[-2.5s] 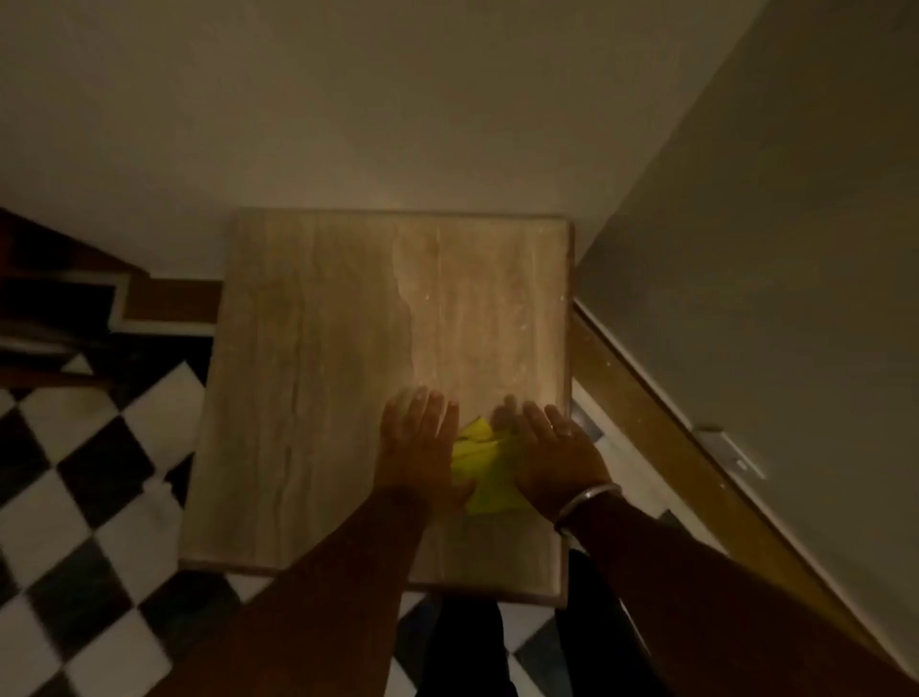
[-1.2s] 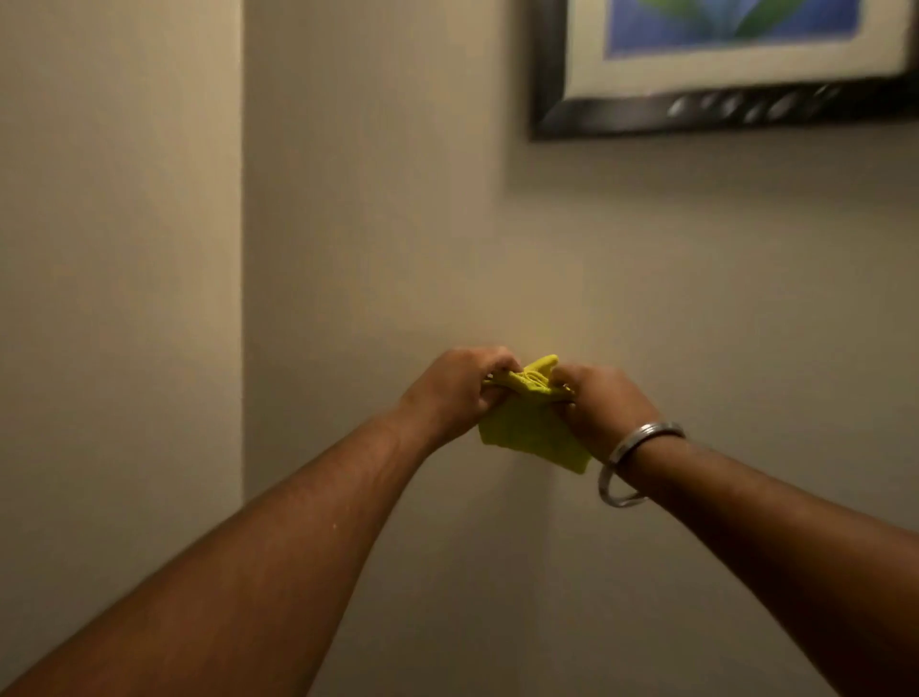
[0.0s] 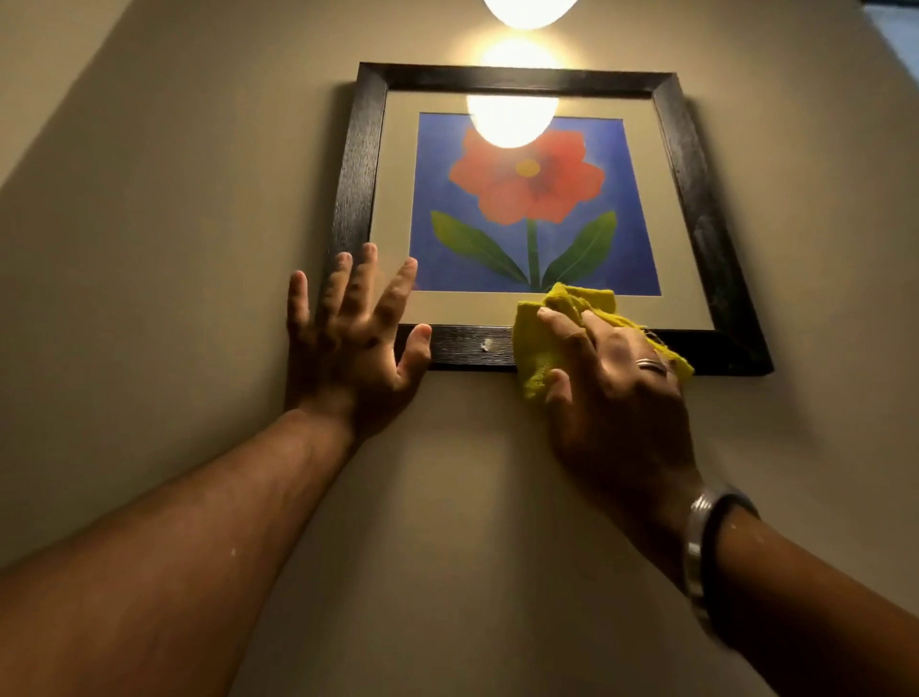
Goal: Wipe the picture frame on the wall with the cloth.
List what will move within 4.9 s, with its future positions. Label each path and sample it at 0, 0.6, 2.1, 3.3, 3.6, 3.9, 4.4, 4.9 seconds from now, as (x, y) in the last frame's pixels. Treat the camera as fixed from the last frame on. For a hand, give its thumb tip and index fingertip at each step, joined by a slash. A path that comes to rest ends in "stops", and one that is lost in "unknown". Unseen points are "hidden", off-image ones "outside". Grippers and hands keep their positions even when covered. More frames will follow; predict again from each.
yellow cloth: (582, 333) (572, 338) (646, 347) (544, 334) (662, 332) (679, 234) (688, 262) (707, 304)
left hand: (419, 330)/(411, 264) (404, 331)/(407, 263) (404, 338)/(413, 265) (411, 341)/(423, 273) stops
right hand: (538, 371)/(550, 320) (487, 368)/(494, 317) (571, 354)/(571, 306) (499, 390)/(499, 319) (640, 390)/(634, 316) (673, 252)/(666, 200) (683, 259)/(674, 204) (712, 334)/(687, 267)

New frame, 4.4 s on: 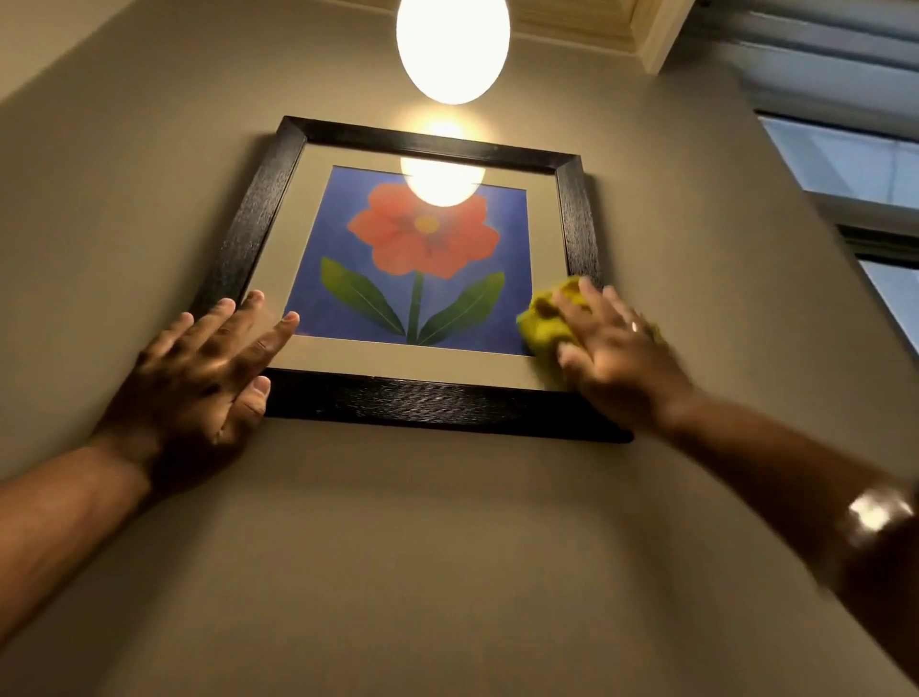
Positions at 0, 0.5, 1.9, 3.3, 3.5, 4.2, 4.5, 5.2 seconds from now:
yellow cloth: (563, 323) (568, 365) (562, 313) (575, 305) (566, 258) (466, 384) (553, 408) (491, 380)
left hand: (262, 380)/(289, 315) (264, 383)/(284, 313) (485, 415)/(480, 326) (486, 417)/(456, 321) (489, 415)/(457, 317) (274, 432)/(244, 307) (261, 456)/(239, 309) (248, 480)/(245, 314)
right hand: (555, 320)/(553, 268) (568, 396)/(554, 328) (558, 333)/(563, 274) (576, 324)/(578, 272) (568, 278)/(577, 234) (392, 428)/(408, 348) (509, 423)/(545, 361) (414, 413)/(431, 347)

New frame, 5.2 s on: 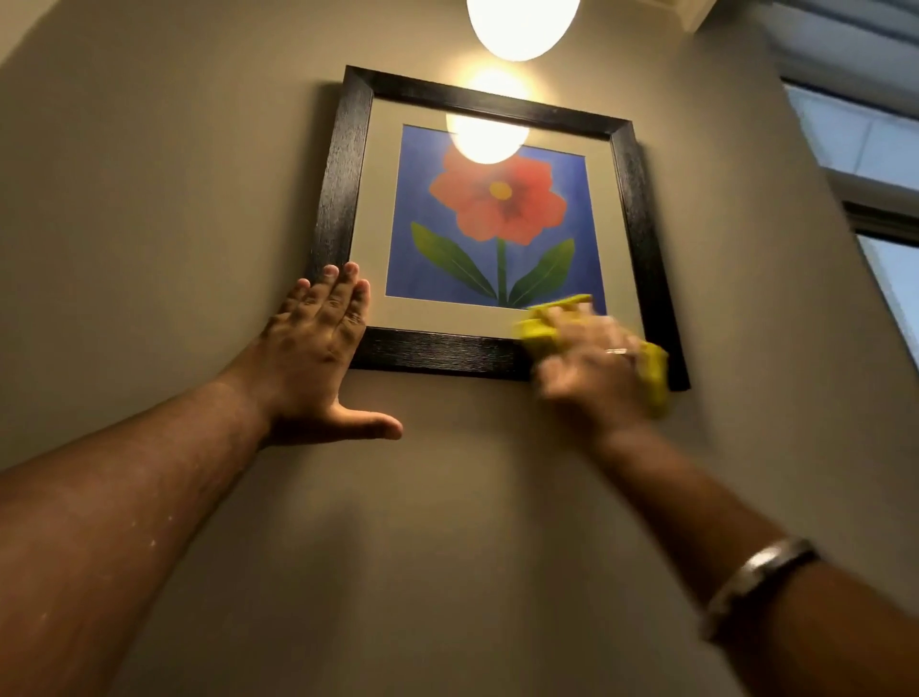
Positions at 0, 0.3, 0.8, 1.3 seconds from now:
yellow cloth: (586, 342) (590, 294) (570, 346) outside
left hand: (398, 424)/(363, 278) (393, 432)/(365, 280) (396, 443)/(381, 298) unknown
right hand: (519, 369)/(525, 311) (571, 310)/(570, 258) (543, 410)/(534, 327) outside

